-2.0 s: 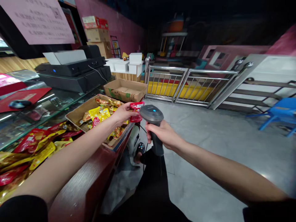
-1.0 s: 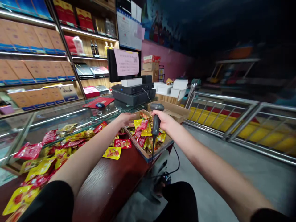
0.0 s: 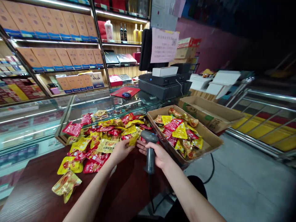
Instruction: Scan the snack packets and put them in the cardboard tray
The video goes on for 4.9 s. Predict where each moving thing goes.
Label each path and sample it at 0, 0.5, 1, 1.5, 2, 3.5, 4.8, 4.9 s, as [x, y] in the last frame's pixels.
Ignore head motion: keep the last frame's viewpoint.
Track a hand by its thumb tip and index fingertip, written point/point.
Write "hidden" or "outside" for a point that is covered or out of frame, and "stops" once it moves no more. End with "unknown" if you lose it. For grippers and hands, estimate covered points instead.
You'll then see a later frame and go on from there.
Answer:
handheld barcode scanner: [150, 149] [142, 146] [142, 145] [140, 148] [141, 149] [180, 125] [147, 131] [146, 130]
yellow snack packet: [133, 141] [127, 136] [131, 115] [131, 114] [132, 115] hidden hidden hidden
red snack packet: [154, 140] [154, 140] [154, 140] [154, 140] [154, 140] [154, 140] [135, 127] [135, 126]
left hand: [135, 149]/[137, 142] [129, 134]/[129, 135] [133, 114]/[131, 114] [134, 114]/[132, 113] [135, 115]/[133, 113] [154, 127]/[155, 125] [137, 127]/[136, 129] [136, 126]/[135, 127]
right hand: [146, 147]/[144, 142] [137, 145]/[135, 138] [132, 144]/[133, 146] [131, 147]/[133, 151] [132, 148]/[134, 152] [174, 121]/[171, 117] [141, 131]/[140, 130] [141, 130]/[139, 128]

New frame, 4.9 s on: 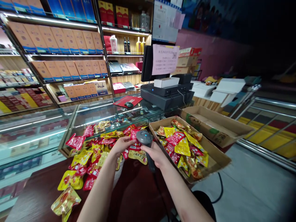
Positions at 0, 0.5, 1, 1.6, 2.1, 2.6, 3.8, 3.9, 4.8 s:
handheld barcode scanner: [147, 146] [144, 151] [145, 151] [146, 150] [186, 136] [209, 141] [148, 156] [147, 156] [153, 148]
red snack packet: [135, 140] [137, 125] [139, 126] [139, 126] [169, 126] [175, 138] stops
pale gold snack packet: [138, 156] [138, 156] [138, 156] [138, 156] [138, 156] [138, 156] [137, 155] [136, 153] [136, 147]
left hand: [136, 141]/[135, 141] [138, 127]/[137, 126] [141, 127]/[139, 126] [141, 128]/[139, 127] [175, 126]/[172, 125] [178, 126]/[173, 122] [138, 156]/[134, 154] [139, 156]/[136, 152] [137, 147]/[135, 143]
right hand: [141, 147]/[139, 144] [137, 151]/[138, 154] [138, 151]/[139, 154] [140, 150]/[139, 150] [179, 132]/[178, 128] [202, 135]/[200, 130] [142, 155]/[139, 153] [141, 156]/[138, 153] [149, 145]/[146, 141]

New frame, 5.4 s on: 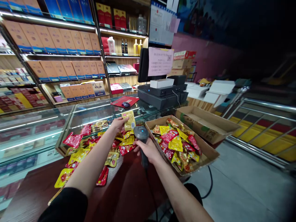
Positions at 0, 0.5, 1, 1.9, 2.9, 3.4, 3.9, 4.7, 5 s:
handheld barcode scanner: [142, 142] [141, 145] [142, 142] [176, 122] [133, 143] [144, 135] [144, 139] [141, 148] [141, 147]
yellow snack packet: hidden hidden hidden hidden [128, 141] [133, 137] [133, 125] [135, 122] [135, 122]
left hand: [131, 118]/[129, 118] [134, 121]/[133, 120] [134, 121]/[133, 120] [156, 115]/[156, 117] [126, 143]/[128, 138] [137, 141]/[134, 141] [135, 126]/[134, 126] [138, 123]/[136, 123] [137, 123]/[135, 123]
right hand: [135, 142]/[135, 143] [135, 144]/[137, 147] [136, 141]/[136, 142] [171, 119]/[168, 117] [130, 140]/[130, 139] [139, 135]/[138, 133] [138, 139]/[138, 136] [135, 149]/[136, 151] [135, 148]/[136, 150]

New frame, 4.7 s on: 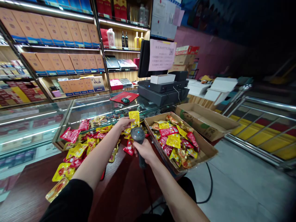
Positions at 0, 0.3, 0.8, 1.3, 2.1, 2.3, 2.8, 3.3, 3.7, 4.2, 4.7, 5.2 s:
handheld barcode scanner: [139, 144] [139, 143] [147, 136] [169, 128] [142, 146] [143, 145] [143, 138] [141, 135] [137, 138] [136, 139] [147, 133] [185, 132]
yellow snack packet: [134, 118] [134, 117] [135, 123] [155, 123] [156, 128] stops
red snack packet: [129, 149] [129, 149] [129, 149] [129, 149] [131, 144] [132, 143] [132, 138] [131, 124] [132, 117] [132, 118] [136, 123] [173, 122]
left hand: [137, 119]/[135, 119] [136, 119]/[134, 119] [137, 124]/[136, 124] [155, 122]/[157, 122] [134, 146]/[132, 139] [134, 146]/[132, 140] [132, 136]/[131, 136] [133, 125]/[129, 123] [133, 118]/[130, 116] [132, 118]/[130, 117] [137, 122]/[135, 121] [174, 121]/[170, 119]
right hand: [134, 144]/[134, 146] [134, 144]/[134, 145] [141, 134]/[140, 132] [164, 125]/[163, 122] [138, 141]/[138, 141] [139, 141]/[139, 140] [137, 136]/[136, 133] [136, 134]/[135, 130] [131, 138]/[131, 139] [131, 140]/[131, 140] [141, 130]/[141, 126] [181, 125]/[180, 124]

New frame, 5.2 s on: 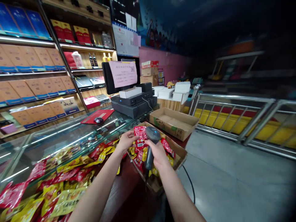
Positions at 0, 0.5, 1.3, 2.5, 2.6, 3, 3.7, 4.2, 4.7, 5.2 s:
handheld barcode scanner: [151, 144] [142, 150] [118, 169] [108, 169] [108, 168] [110, 170] [120, 158] [158, 151] [147, 155] [110, 158]
yellow snack packet: [96, 170] [96, 170] [102, 171] [95, 145] [97, 145] [98, 145] [103, 156] [147, 148] hidden hidden
left hand: [141, 135]/[139, 133] [124, 146]/[122, 142] [109, 175]/[110, 164] [104, 142]/[104, 140] [106, 142]/[106, 140] [106, 142]/[107, 140] [109, 148]/[111, 148] [141, 139]/[143, 140] [127, 145]/[129, 146] [99, 152]/[102, 149]
right hand: [146, 139]/[146, 137] [136, 147]/[137, 142] [111, 166]/[113, 163] [102, 173]/[101, 173] [102, 173]/[101, 174] [104, 173]/[104, 175] [114, 156]/[114, 152] [151, 146]/[151, 141] [139, 151]/[139, 146] [103, 157]/[104, 154]

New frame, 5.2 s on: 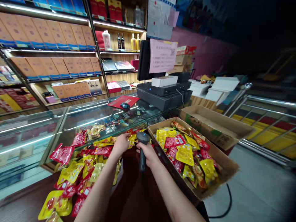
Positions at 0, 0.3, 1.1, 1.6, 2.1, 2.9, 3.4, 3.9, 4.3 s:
handheld barcode scanner: [143, 147] [141, 146] [156, 158] [151, 166] [148, 164] [158, 148] [195, 133] [180, 143] [141, 152]
yellow snack packet: [132, 139] [133, 139] [142, 145] [140, 136] [140, 133] [143, 140] [180, 129] hidden hidden
left hand: [130, 139]/[132, 136] [134, 142]/[133, 140] [144, 144]/[141, 141] [142, 137]/[139, 134] [142, 134]/[139, 132] [142, 137]/[140, 136] [167, 119]/[169, 123] [151, 124]/[154, 127] [120, 151]/[122, 149]
right hand: [137, 145]/[137, 142] [136, 144]/[135, 141] [149, 158]/[147, 152] [142, 164]/[142, 161] [142, 164]/[142, 165] [150, 145]/[149, 141] [187, 128]/[186, 126] [174, 138]/[170, 134] [134, 150]/[134, 148]

